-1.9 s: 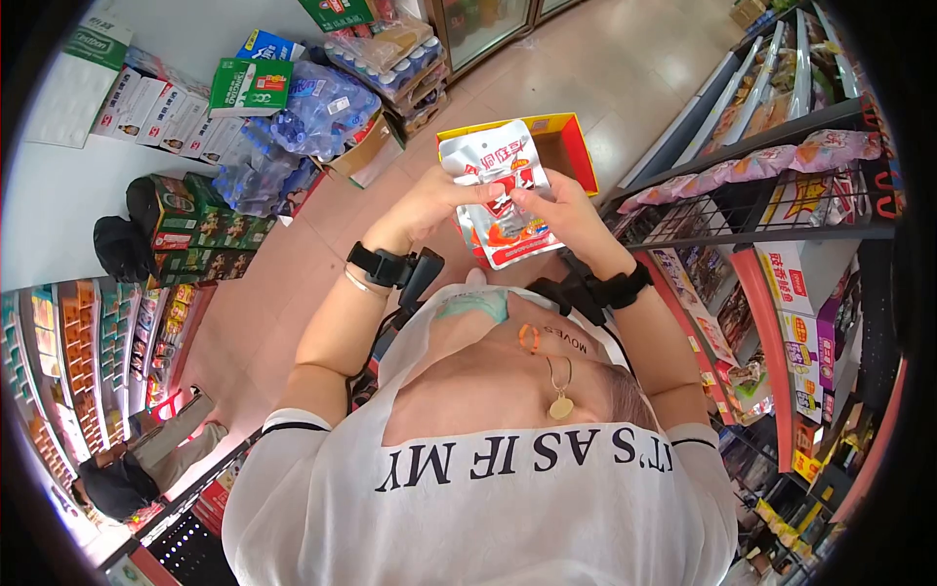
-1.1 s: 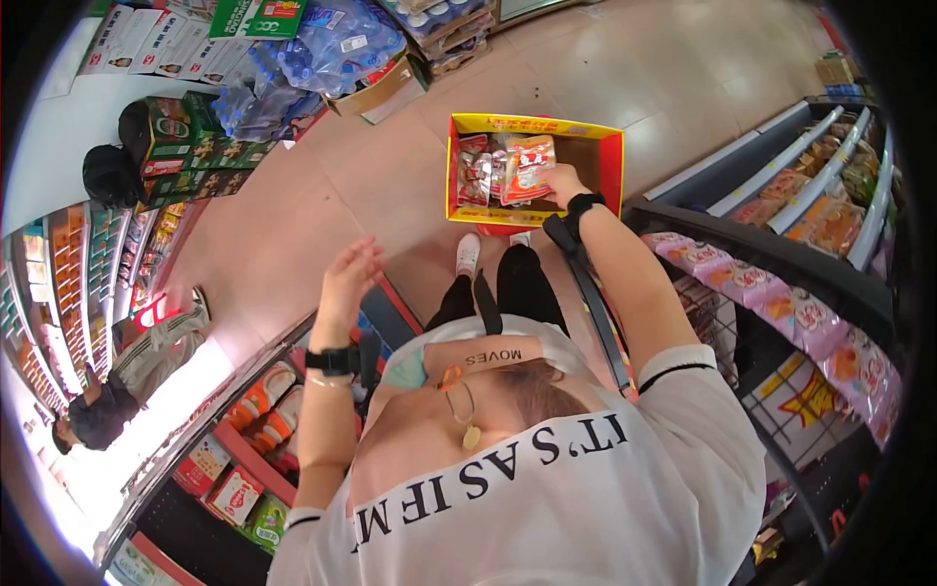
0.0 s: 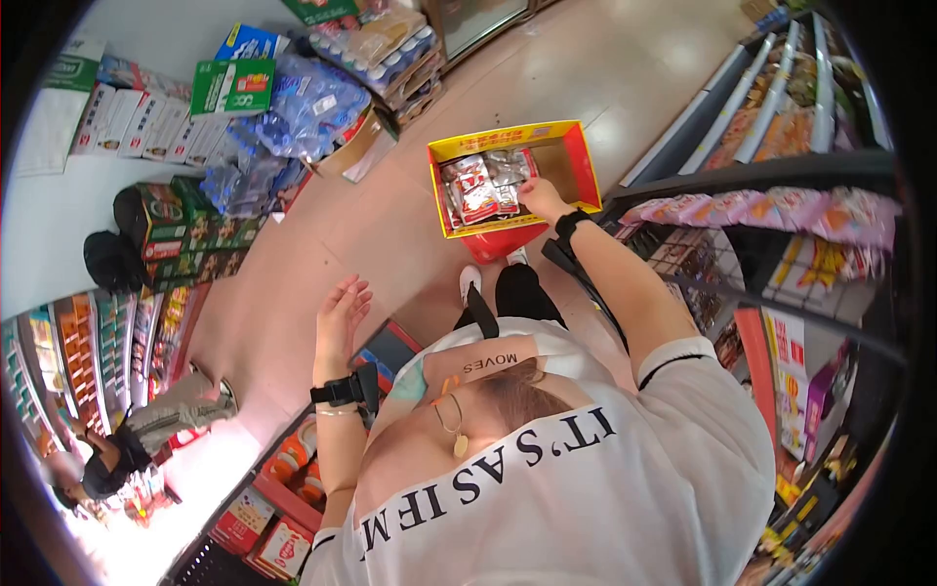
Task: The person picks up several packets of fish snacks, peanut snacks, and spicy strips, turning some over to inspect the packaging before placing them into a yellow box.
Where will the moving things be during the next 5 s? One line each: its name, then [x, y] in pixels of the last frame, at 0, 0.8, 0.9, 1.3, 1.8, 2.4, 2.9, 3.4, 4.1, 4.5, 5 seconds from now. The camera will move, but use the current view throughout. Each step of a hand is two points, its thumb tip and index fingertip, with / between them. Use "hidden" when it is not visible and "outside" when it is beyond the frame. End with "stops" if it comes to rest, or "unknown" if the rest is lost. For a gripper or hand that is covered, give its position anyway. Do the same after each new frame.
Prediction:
red and silver fish snack packets: hidden [841, 273] [841, 273] [841, 273] [841, 273] [848, 289] [843, 291] [775, 374] [664, 285] [626, 266] [619, 265]
left hand: [350, 287]/[356, 277] [562, 253]/[568, 243] [581, 260]/[586, 248] [744, 350]/[756, 325] [785, 378]/[811, 353] [786, 374]/[806, 355] [805, 396]/[826, 340] [798, 448]/[799, 415] [695, 394]/[709, 352] [666, 373]/[676, 327] [662, 371]/[667, 323]
right hand: [521, 195]/[520, 195] [777, 439]/[786, 423] [801, 452]/[813, 436] [853, 373]/[870, 353] [883, 313]/[895, 295] unknown

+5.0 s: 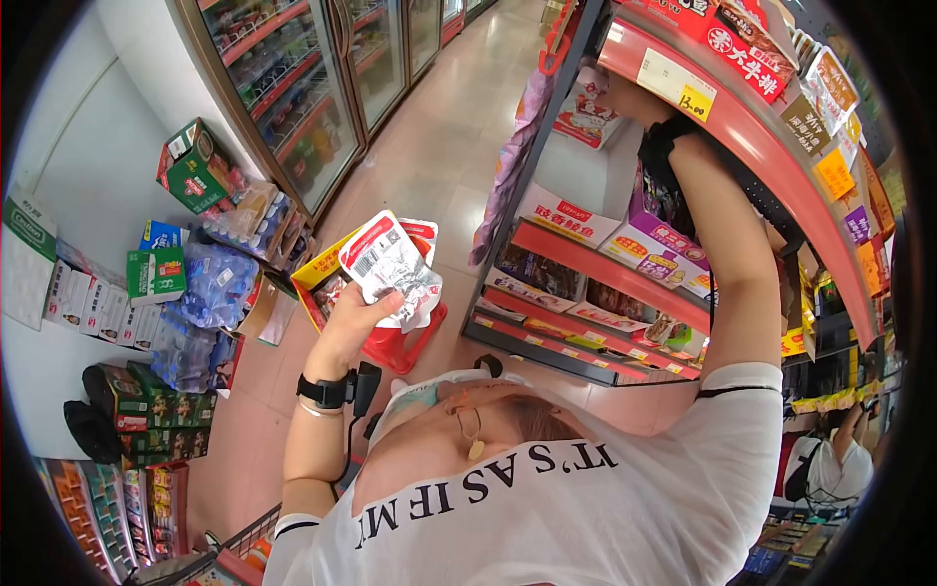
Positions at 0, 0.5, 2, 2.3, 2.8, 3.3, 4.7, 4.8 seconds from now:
red and silver fish snack packets: [392, 270] [390, 271] [357, 277] [336, 278] [310, 300] [314, 298] [346, 299] [340, 295]
red and white fish snack packets: [590, 110] [597, 116] [390, 309] [357, 318] [335, 275] [324, 267] [371, 261] [369, 264]
left hand: [401, 295]/[402, 268] [401, 296]/[399, 269] [354, 309]/[354, 302] [331, 316]/[332, 303] [283, 291]/[303, 293] [305, 284]/[312, 286] [333, 294]/[325, 286] [328, 291]/[323, 287]
right hand: [592, 77]/[593, 53] [604, 86]/[603, 58] [403, 289]/[392, 285] [361, 297]/[360, 287] [349, 286]/[347, 270] [347, 272]/[341, 267] [384, 248]/[384, 252] [381, 251]/[381, 254]

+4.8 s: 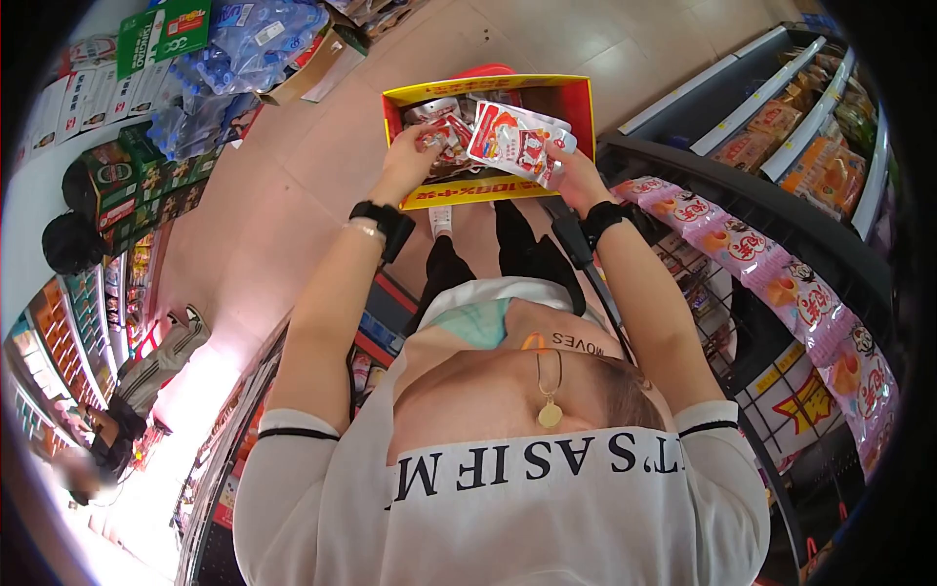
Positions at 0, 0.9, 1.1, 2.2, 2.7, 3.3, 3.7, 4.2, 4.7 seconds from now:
red and white fish snack packets: [518, 142] [440, 134] [451, 145] stops
purple peanut snack packet: hidden hidden hidden hidden [747, 537] [764, 501] [756, 539] [710, 538] [699, 514]
left hand: [435, 148]/[429, 132] [351, 270]/[351, 260] [339, 262]/[340, 251] [442, 232]/[451, 216] [589, 344]/[599, 326] [697, 497]/[711, 486] [709, 547]/[723, 527] [703, 550]/[722, 527] [698, 531]/[717, 509]
right hand: [548, 141]/[542, 136] [464, 133]/[481, 119] [481, 144]/[492, 133] [662, 403]/[665, 398] [738, 538]/[746, 542] [754, 505]/[757, 500] [747, 547]/[748, 545] [666, 537]/[671, 541] [740, 515]/[756, 498]

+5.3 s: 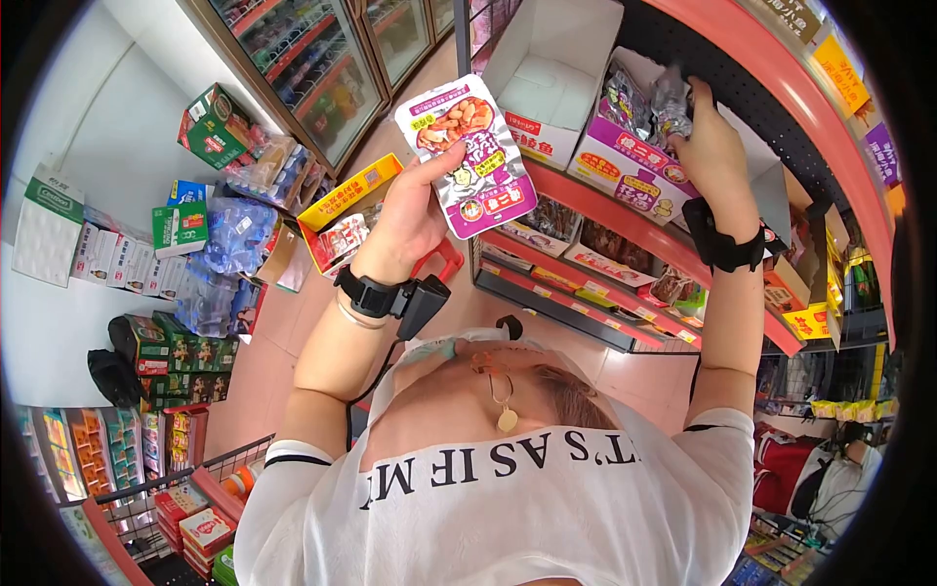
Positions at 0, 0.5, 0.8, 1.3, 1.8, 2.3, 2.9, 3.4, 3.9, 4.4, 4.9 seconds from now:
purple peanut snack packet: [466, 157] [484, 186] [507, 205] [441, 201] [384, 312] [328, 274] [297, 280] [299, 275] [328, 241] [341, 219] [393, 211]
purple peanut snack packets: [669, 107] [697, 84] [617, 134] [470, 255] [368, 252] [310, 220] [295, 240] [364, 212] [394, 216] [359, 186] hidden
left hand: [459, 147]/[472, 134] [466, 160]/[495, 162] [496, 180]/[520, 184] [427, 198]/[475, 211] [357, 265]/[383, 249] [301, 237]/[309, 217] [296, 256]/[304, 244] [296, 268]/[301, 267] [325, 233]/[328, 242] [340, 213]/[343, 220] [324, 240]/[328, 243]
right hand: [678, 133]/[690, 99] [723, 110]/[739, 67] [694, 155]/[689, 117] [535, 257]/[527, 244] [400, 238]/[386, 229] [364, 215]/[358, 219] [310, 246]/[318, 242] [372, 214]/[375, 217] [404, 222]/[408, 228] [345, 207]/[351, 216] [395, 214]/[398, 211]

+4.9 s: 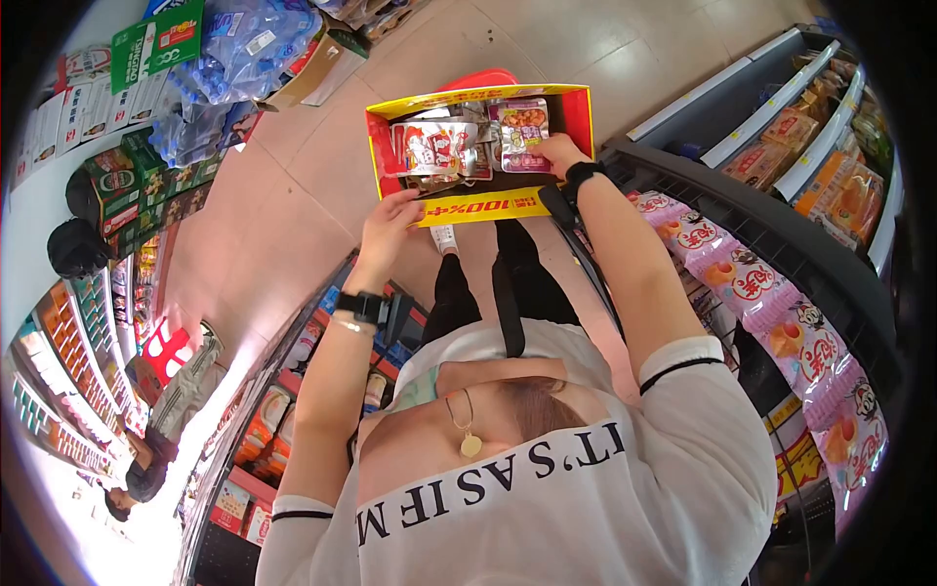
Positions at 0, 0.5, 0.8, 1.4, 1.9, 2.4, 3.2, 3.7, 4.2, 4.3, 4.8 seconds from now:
purple peanut snack packet: hidden hidden hidden hidden hidden hidden hidden [740, 555] [643, 585] stops
left hand: [414, 204]/[417, 194] [371, 251]/[372, 236] [330, 268]/[328, 248] [287, 290]/[288, 271] [409, 304]/[417, 279] [632, 493]/[645, 471] [681, 556]/[696, 541] [683, 573]/[699, 551] outside/[696, 571] outside/[695, 569] outside/[686, 564]
right hand: [525, 148]/[528, 138] [522, 146]/[522, 154] [518, 155]/[520, 154] [569, 365]/[571, 350] [653, 554]/[660, 552] [726, 569]/[737, 569] [760, 526]/[760, 529] [756, 561]/[752, 561] outside [656, 583]/outside [665, 583]/outside

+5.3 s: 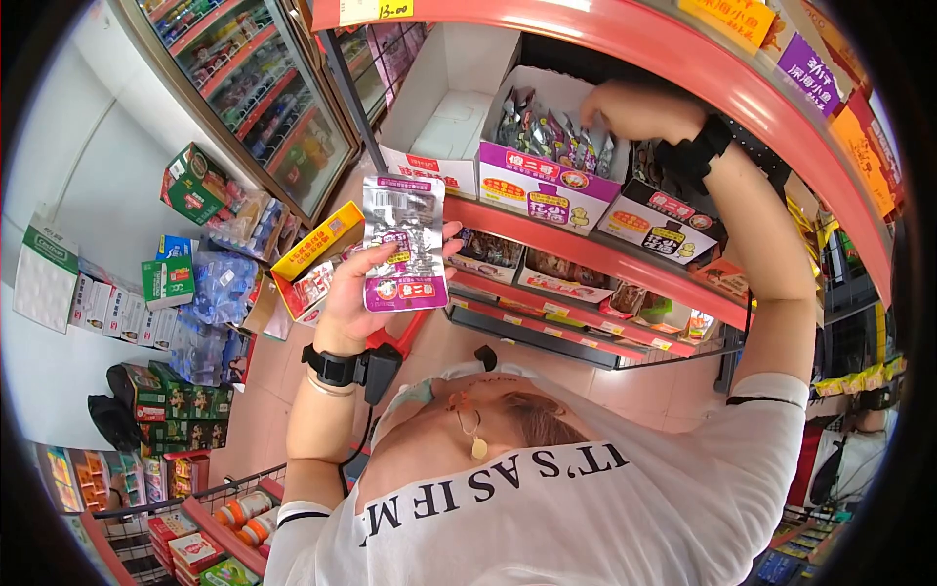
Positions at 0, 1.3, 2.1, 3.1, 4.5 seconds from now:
purple peanut snack packet: [404, 243] [441, 239] [395, 251] [311, 240] [239, 292]
purple peanut snack packet: hidden [502, 239] [444, 259] [351, 231] [250, 291]
purple peanut snack packet: hidden hidden hidden [505, 126] [268, 280]
left hand: [394, 243]/[434, 216] [409, 215]/[463, 213] [428, 280]/[443, 245] [350, 249]/[353, 226] [255, 297]/[264, 289]
right hand: [610, 112]/[592, 114] [515, 197]/[503, 187] [588, 131]/[576, 127] [566, 144]/[536, 120] [264, 289]/[265, 286]

